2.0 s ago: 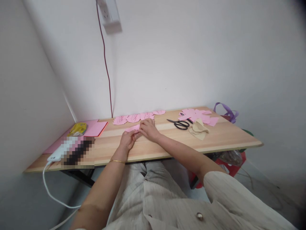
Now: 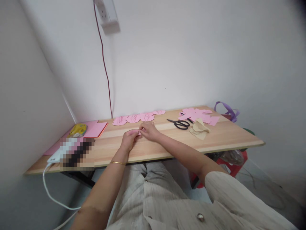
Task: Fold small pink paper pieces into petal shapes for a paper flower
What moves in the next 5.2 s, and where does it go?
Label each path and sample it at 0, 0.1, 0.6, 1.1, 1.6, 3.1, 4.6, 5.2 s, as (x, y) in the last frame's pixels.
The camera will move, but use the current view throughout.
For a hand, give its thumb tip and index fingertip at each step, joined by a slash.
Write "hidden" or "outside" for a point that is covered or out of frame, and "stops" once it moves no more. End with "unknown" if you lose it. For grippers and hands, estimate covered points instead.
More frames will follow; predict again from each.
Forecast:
right hand: (140, 131)/(141, 131) (140, 131)/(141, 132) (140, 129)/(142, 131) (139, 130)/(142, 131) (139, 130)/(142, 131) (141, 127)/(142, 129) (142, 124)/(142, 125) (138, 132)/(137, 131)

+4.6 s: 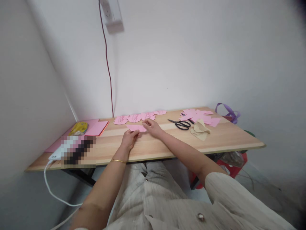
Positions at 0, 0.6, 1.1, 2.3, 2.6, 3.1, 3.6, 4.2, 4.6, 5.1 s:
right hand: (143, 124)/(143, 124) (139, 131)/(138, 130) (140, 130)/(140, 132) (141, 129)/(139, 129) (141, 130)/(141, 130) stops

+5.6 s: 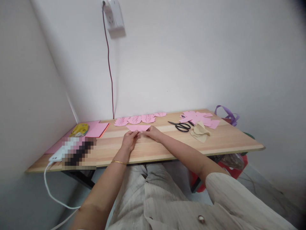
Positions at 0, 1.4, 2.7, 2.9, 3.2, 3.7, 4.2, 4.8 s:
right hand: (141, 133)/(139, 131) (142, 134)/(139, 131) (143, 131)/(142, 132) (143, 132)/(141, 132) (143, 131)/(146, 132) (142, 133)/(142, 135) (144, 130)/(147, 132) (142, 132)/(143, 133)

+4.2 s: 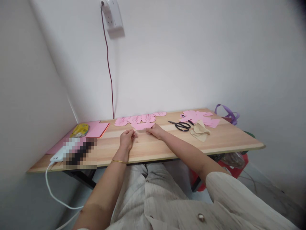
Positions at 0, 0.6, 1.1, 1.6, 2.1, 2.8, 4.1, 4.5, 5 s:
left hand: (135, 130)/(133, 131) (140, 131)/(138, 132) (139, 131)/(137, 132) (138, 131)/(137, 131) (138, 130)/(138, 132) (139, 131)/(137, 132) (142, 132)/(141, 133) (143, 133)/(141, 135) (145, 135)/(142, 137)
right hand: (144, 130)/(147, 131) (142, 131)/(144, 133) (142, 132)/(144, 131) (142, 131)/(142, 132) (142, 131)/(141, 132) (142, 131)/(141, 130) stops

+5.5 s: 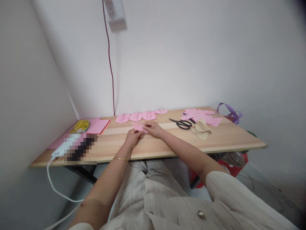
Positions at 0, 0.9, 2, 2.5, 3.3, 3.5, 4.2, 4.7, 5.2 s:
left hand: (145, 131)/(143, 132) (141, 129)/(139, 129) (139, 127)/(137, 129) (141, 129)/(139, 129) (142, 129)/(140, 128) (142, 129)/(140, 129) (139, 126)/(138, 128) (140, 128)/(139, 128) (138, 126)/(140, 127)

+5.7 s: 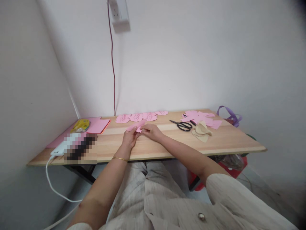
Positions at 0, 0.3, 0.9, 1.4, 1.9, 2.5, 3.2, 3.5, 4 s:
left hand: (138, 127)/(137, 127) (138, 127)/(137, 127) (141, 131)/(140, 127) (142, 130)/(140, 129) (141, 130)/(139, 129) (143, 131)/(140, 130) (142, 131)/(140, 131) (141, 131)/(140, 131) (139, 128)/(138, 128)

